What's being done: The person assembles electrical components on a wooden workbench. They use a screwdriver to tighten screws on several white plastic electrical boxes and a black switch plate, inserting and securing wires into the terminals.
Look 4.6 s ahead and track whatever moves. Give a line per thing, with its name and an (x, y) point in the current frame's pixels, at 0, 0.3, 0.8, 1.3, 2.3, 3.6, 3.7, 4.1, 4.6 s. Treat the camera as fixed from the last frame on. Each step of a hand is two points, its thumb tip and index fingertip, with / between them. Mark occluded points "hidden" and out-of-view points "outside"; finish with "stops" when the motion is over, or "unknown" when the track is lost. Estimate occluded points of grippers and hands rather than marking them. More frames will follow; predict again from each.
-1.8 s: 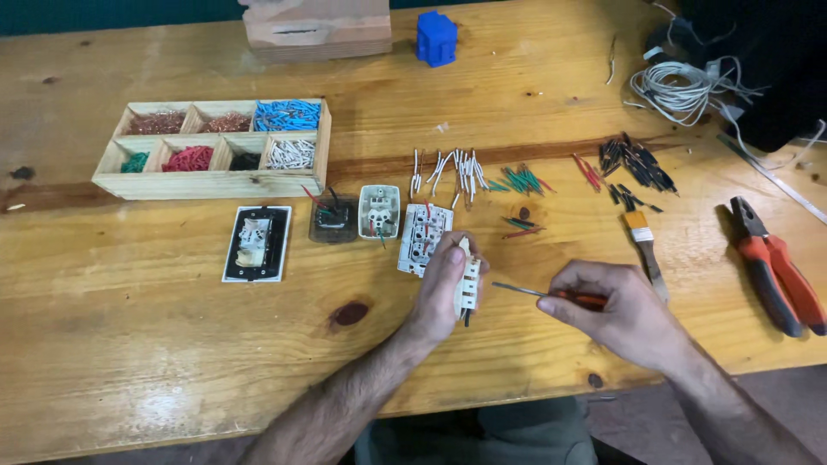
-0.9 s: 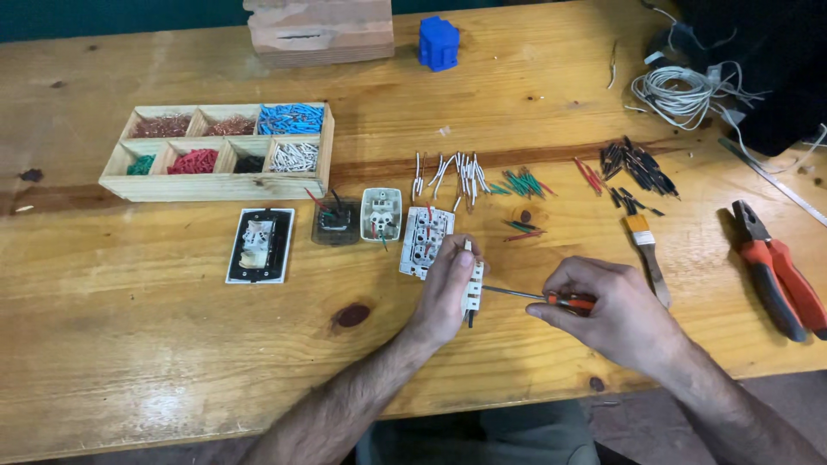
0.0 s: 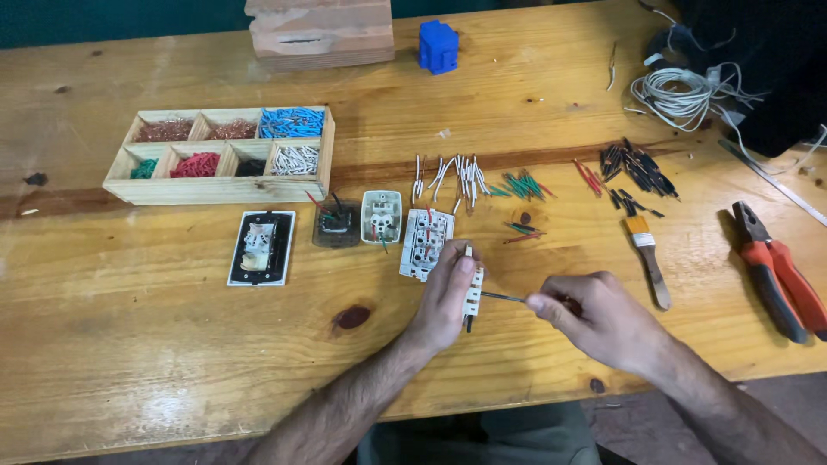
white triple switch block: (472, 284) (471, 284) (475, 287) (481, 292) (495, 273) (508, 294) (508, 294) (504, 289) (504, 286)
orange-handled screwdriver: (536, 302) (539, 305) (543, 304) (562, 286) (561, 275) stops
short black wire with bare copper end: (469, 323) (469, 323) (472, 324) (477, 327) (524, 301) (539, 317) (540, 318) (553, 317) (589, 320)
left hand: (465, 259)/(478, 257) (465, 260)/(478, 258) (469, 263)/(482, 260) (461, 254)/(505, 256) (507, 293)/(492, 247) (526, 320)/(503, 276) (525, 321)/(500, 276) (515, 315)/(493, 273) (513, 307)/(491, 268)
right hand: (529, 311)/(537, 310) (528, 320)/(543, 308) (529, 318)/(549, 307) (555, 284)/(569, 281) (514, 303)/(531, 299) (540, 317)/(550, 306) (539, 317)/(549, 305) (560, 317)/(569, 313) (597, 327)/(600, 314)

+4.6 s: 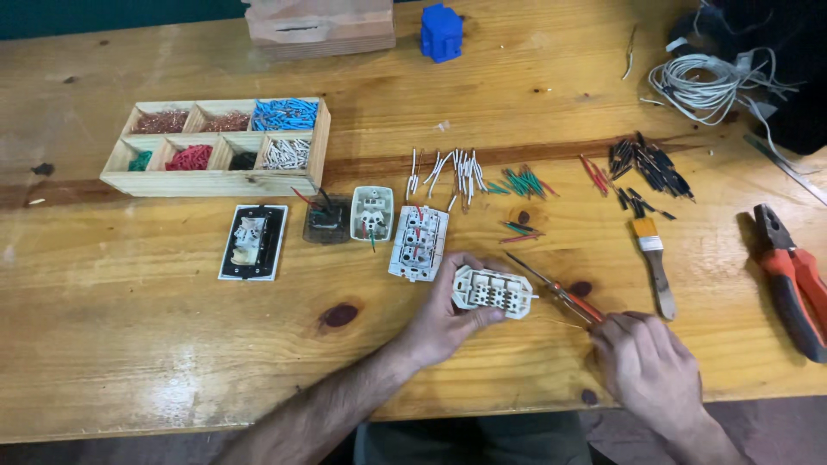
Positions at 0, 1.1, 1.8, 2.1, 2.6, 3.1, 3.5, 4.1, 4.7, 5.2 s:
white triple switch block: (492, 292) (505, 315) (505, 315) (505, 315) (505, 315) (505, 315) (505, 315) (505, 315) (501, 315) (496, 314)
orange-handled screwdriver: (554, 287) (554, 287) (554, 287) (554, 287) (554, 287) (554, 287) (554, 287) (554, 287) (566, 313) (541, 311)
short black wire with bare copper end: (585, 328) (529, 301) (519, 300) (520, 297) (519, 289) (532, 233) (519, 231) (524, 244) stops
short white wire with bare copper end: (531, 296) (536, 314) (536, 314) (536, 314) (536, 314) (536, 314) (536, 314) (536, 314) hidden hidden
left hand: (503, 314)/(481, 272) (496, 302)/(499, 295) (483, 295)/(489, 303) (484, 295)/(488, 301) (482, 284)/(488, 286) (479, 282)/(484, 278) (481, 283)/(487, 282) (506, 347)/(510, 286) (500, 337)/(494, 299) (486, 341)/(487, 308)
right hand: (593, 336)/(598, 323) (544, 301)/(542, 299) (547, 295)/(548, 303) (549, 288)/(549, 303) (539, 290)/(538, 283) (538, 238)/(540, 227) (520, 239)/(520, 227) (568, 291)/(570, 278) (586, 320)/(578, 299) (562, 321)/(568, 295)

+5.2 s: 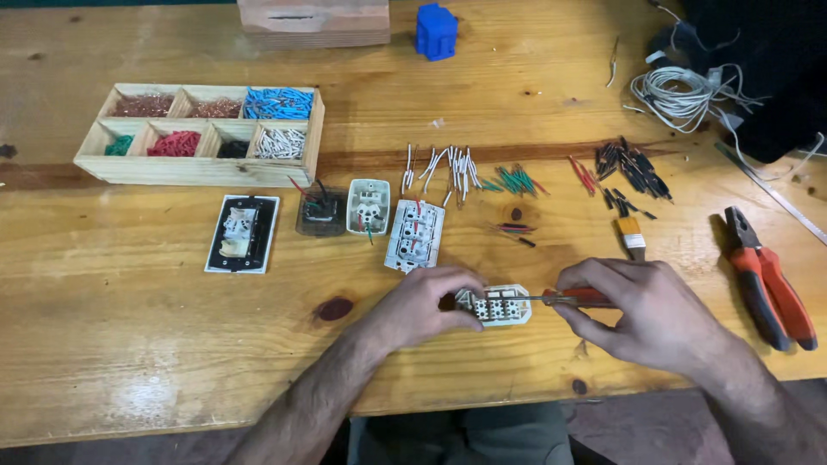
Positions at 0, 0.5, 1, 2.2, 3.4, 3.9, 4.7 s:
white triple switch block: (494, 305) (492, 309) hidden (494, 312) (502, 313) (505, 314) (509, 316)
orange-handled screwdriver: (545, 297) (504, 299) hidden hidden hidden hidden hidden
left hand: (483, 331)/(484, 299) (473, 304)/(472, 302) (473, 318)/(472, 300) (476, 321)/(485, 297) (507, 330)/(513, 300) (503, 331)/(499, 308) (507, 331)/(518, 300)
right hand: (559, 309)/(566, 285) (528, 304)/(528, 293) (489, 292)/(486, 303) (535, 286)/(543, 304) (536, 289)/(542, 305) (509, 304)/(515, 311) (574, 290)/(569, 302)

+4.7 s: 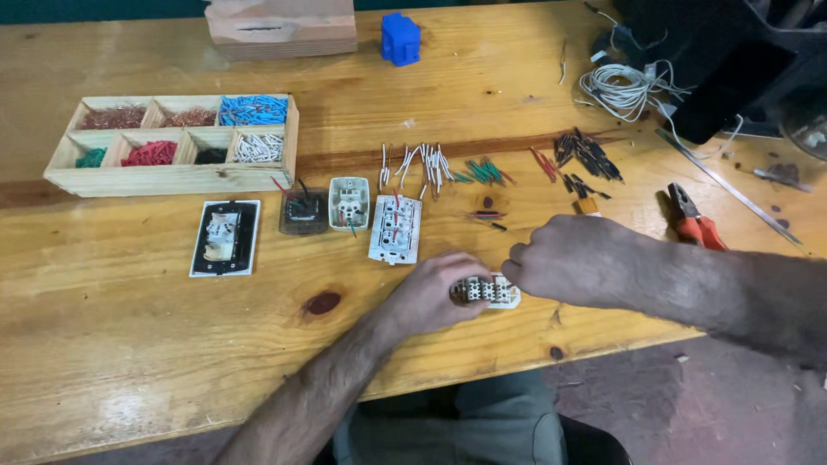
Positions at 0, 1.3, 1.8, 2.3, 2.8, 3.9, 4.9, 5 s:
short white wire with bare copper end: hidden hidden hidden (521, 286) (520, 284) (508, 269) (498, 217) (497, 216)
left hand: (485, 307)/(493, 278) (487, 304)/(492, 279) (489, 306)/(493, 279) (489, 304)/(493, 281) (490, 307)/(491, 281) (485, 269)/(484, 267) (497, 319)/(490, 276) (496, 318)/(491, 278)
right hand: (542, 263)/(538, 274) (517, 269)/(540, 272) (535, 271)/(533, 268) (559, 259)/(577, 248) (517, 290)/(520, 269) (523, 273)/(523, 274) (504, 226)/(508, 216) (501, 228)/(507, 213)

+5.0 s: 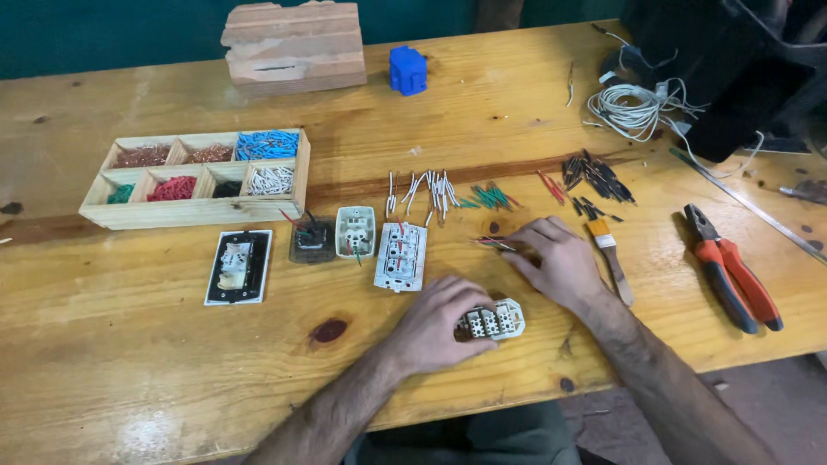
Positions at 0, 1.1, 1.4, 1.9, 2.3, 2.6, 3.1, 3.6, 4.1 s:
white triple switch block: (491, 320) (486, 315) (479, 304) (492, 301) (480, 304) (474, 310) (475, 308) (478, 308) (368, 344)
left hand: (498, 349)/(493, 309) (488, 331)/(486, 299) (479, 319)/(480, 297) (484, 329)/(481, 274) (488, 320)/(479, 274) (477, 308)/(477, 273) (468, 297)/(471, 264) (469, 313)/(468, 257) (395, 384)/(361, 296)
right hand: (506, 255)/(511, 241) (509, 258)/(508, 251) (495, 328)/(494, 291) (501, 326)/(494, 288) (490, 327)/(477, 300) (481, 323)/(473, 309) (474, 320)/(466, 326) (481, 311)/(465, 296) (407, 342)/(407, 310)

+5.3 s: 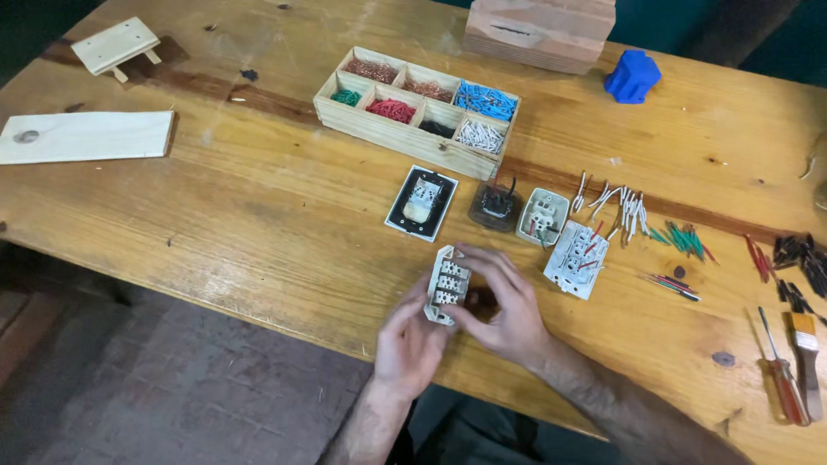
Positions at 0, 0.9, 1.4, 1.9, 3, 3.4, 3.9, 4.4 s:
white triple switch block: (447, 285) (406, 273) (397, 262) (394, 262) (389, 258) stops
orange-handled screwdriver: (780, 367) (780, 367) (780, 367) (780, 367) (780, 367) (780, 367) (780, 367) (751, 340)
dark socket box with red and black wires: (496, 207) (496, 207) (496, 207) (496, 207) (497, 208) (484, 200) (623, 277) (647, 313)
left hand: (425, 298)/(443, 274) (369, 283)/(401, 265) (342, 285)/(375, 274) (365, 271)/(358, 241) (504, 212)/(489, 170) (502, 213)/(485, 161) (631, 297)/(654, 231) (667, 334)/(684, 277)
right hand: (442, 312)/(455, 260) (396, 297)/(411, 239) (386, 280)/(408, 237) (381, 280)/(406, 241) (525, 343)/(530, 337) (659, 318)/(665, 315) (760, 331)/(793, 328) (755, 349)/(750, 329)

